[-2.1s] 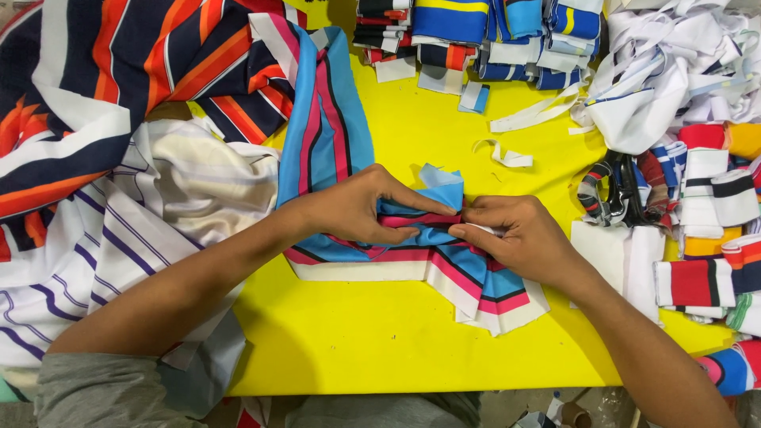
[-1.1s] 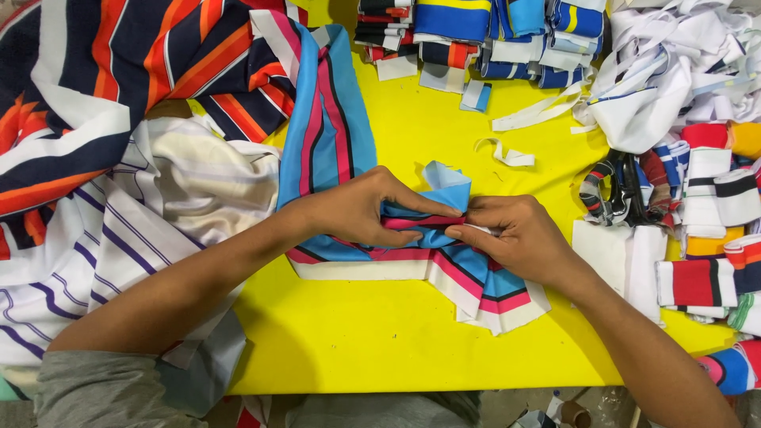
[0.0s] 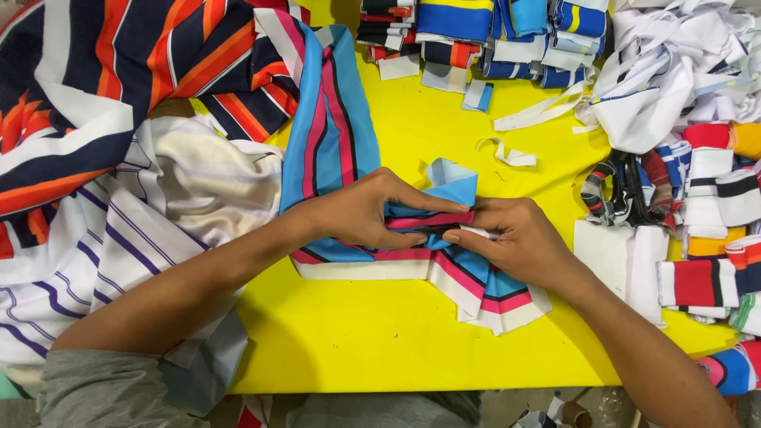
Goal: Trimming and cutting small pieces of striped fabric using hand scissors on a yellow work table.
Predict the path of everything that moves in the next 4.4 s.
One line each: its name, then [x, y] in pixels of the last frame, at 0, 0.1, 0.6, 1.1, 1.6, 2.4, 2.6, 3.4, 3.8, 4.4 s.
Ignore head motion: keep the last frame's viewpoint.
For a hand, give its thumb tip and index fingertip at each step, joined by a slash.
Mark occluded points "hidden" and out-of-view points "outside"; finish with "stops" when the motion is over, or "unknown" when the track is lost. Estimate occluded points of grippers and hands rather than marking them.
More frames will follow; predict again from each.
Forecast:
blue and pink striped fabric: [408, 251] [408, 254] [409, 256] [408, 257] [409, 255] [409, 242] [409, 241] [413, 224] [412, 231] [409, 217]
thread snips with white-wrapped handle: [478, 231] [478, 232] [475, 236] [475, 236] [474, 236] [489, 216] [477, 225] [520, 208] [498, 210] [484, 221]
left hand: [425, 236]/[465, 204] [425, 237]/[466, 203] [427, 237]/[467, 200] [427, 237]/[467, 198] [430, 233]/[469, 191] [412, 203]/[450, 158] [423, 200]/[454, 150] [435, 203]/[457, 182] [430, 216]/[454, 177] [428, 232]/[459, 204]
right hand: [450, 233]/[451, 242] [450, 230]/[456, 244] [440, 232]/[460, 251] [442, 236]/[459, 251] [445, 239]/[466, 256] [463, 225]/[462, 206] [443, 231]/[451, 201] [489, 206]/[499, 212] [473, 220]/[481, 197] [475, 228]/[472, 205]

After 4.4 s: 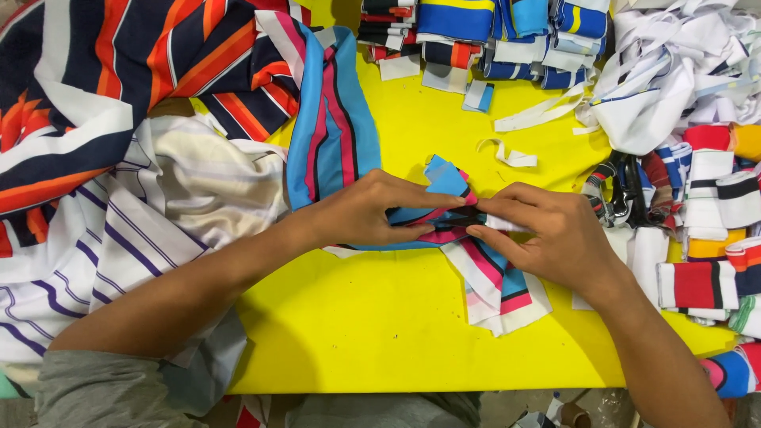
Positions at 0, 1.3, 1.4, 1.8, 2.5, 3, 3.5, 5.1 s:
blue and pink striped fabric: [410, 216] [410, 227] [409, 228] [411, 233] [417, 236] [406, 238] [404, 240] [404, 246]
thread snips with white-wrapped handle: [485, 220] [478, 233] [477, 237] [477, 240] [484, 241] [477, 241] [478, 245] [478, 249]
left hand: [429, 231]/[460, 203] [428, 243]/[465, 205] [426, 245]/[463, 206] [420, 247]/[458, 206] [427, 234]/[459, 202] [431, 216]/[450, 202] [429, 227]/[451, 207] [430, 230]/[452, 207]
right hand: [477, 228]/[474, 205] [456, 244]/[454, 235] [451, 247]/[452, 240] [457, 250]/[462, 246] [466, 248]/[458, 246] [458, 238]/[439, 254] [455, 245]/[429, 244] [454, 248]/[439, 268]

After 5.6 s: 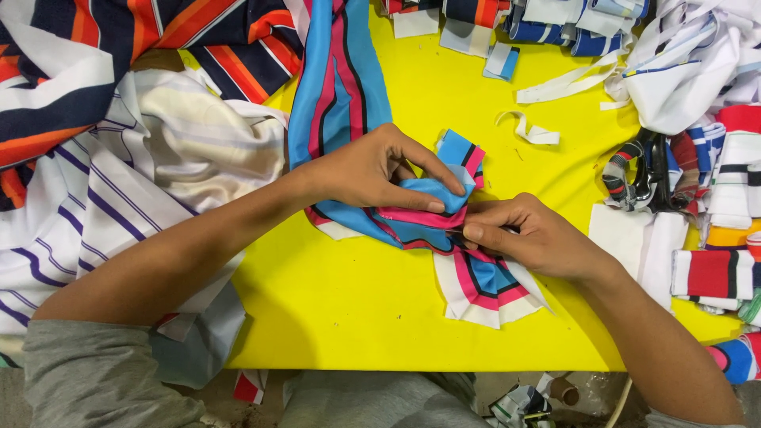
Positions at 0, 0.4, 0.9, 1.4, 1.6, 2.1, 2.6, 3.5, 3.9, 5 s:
right hand: [470, 229]/[449, 243] [474, 228]/[452, 241] [473, 230]/[451, 243] [472, 231]/[448, 237] [471, 231]/[447, 235] [472, 231]/[449, 237] [465, 233]/[450, 250] [465, 231]/[447, 245] [462, 233]/[444, 247] [457, 233]/[456, 264]

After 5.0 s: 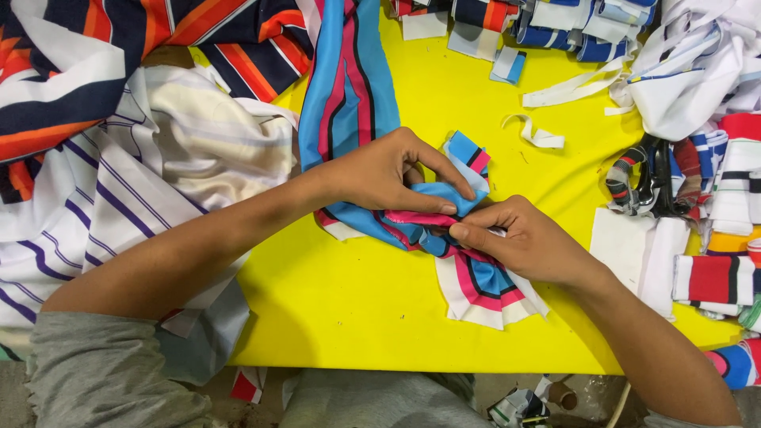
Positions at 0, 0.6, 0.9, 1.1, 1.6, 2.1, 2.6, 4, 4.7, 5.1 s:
blue and pink striped fabric: [420, 224] [419, 225] [405, 203] [406, 196] [441, 192] [442, 242] [434, 245] [425, 222] [421, 226] [418, 237]
thread snips with white-wrapped handle: [489, 231] [487, 231] [490, 229] [490, 213] [554, 186] [553, 175] [552, 193] [543, 180] [525, 198] [518, 204]
left hand: [455, 209]/[479, 188] [457, 211]/[478, 191] [448, 145]/[465, 127] [440, 119]/[455, 91] [445, 163]/[427, 136] [464, 206]/[425, 213] [472, 202]/[469, 182] [459, 172]/[486, 134] [458, 193]/[490, 145] [461, 212]/[500, 161]
right hand: [463, 234]/[461, 265] [461, 232]/[469, 265] [465, 237]/[459, 218] [462, 220]/[465, 178] [530, 191]/[533, 182] [528, 192]/[530, 183] [519, 207]/[528, 193] [512, 176]/[521, 163] [507, 201]/[501, 188] [502, 212]/[502, 185]

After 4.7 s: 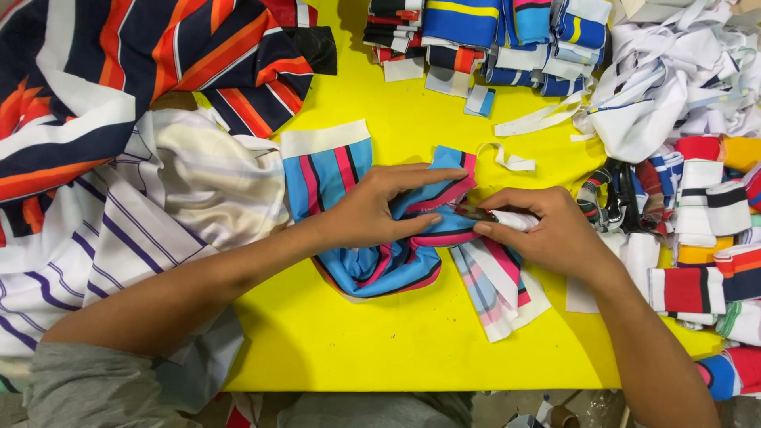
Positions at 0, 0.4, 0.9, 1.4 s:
blue and pink striped fabric: [407, 247] [404, 258] [401, 268] [400, 270]
thread snips with white-wrapped handle: [502, 219] [495, 224] [489, 233] [490, 237]
left hand: [438, 216]/[464, 172] [442, 233]/[473, 186] [435, 248]/[471, 208] [434, 257]/[475, 219]
right hand: [485, 222]/[480, 211] [481, 232]/[480, 208] [470, 246]/[476, 228] [466, 249]/[469, 240]

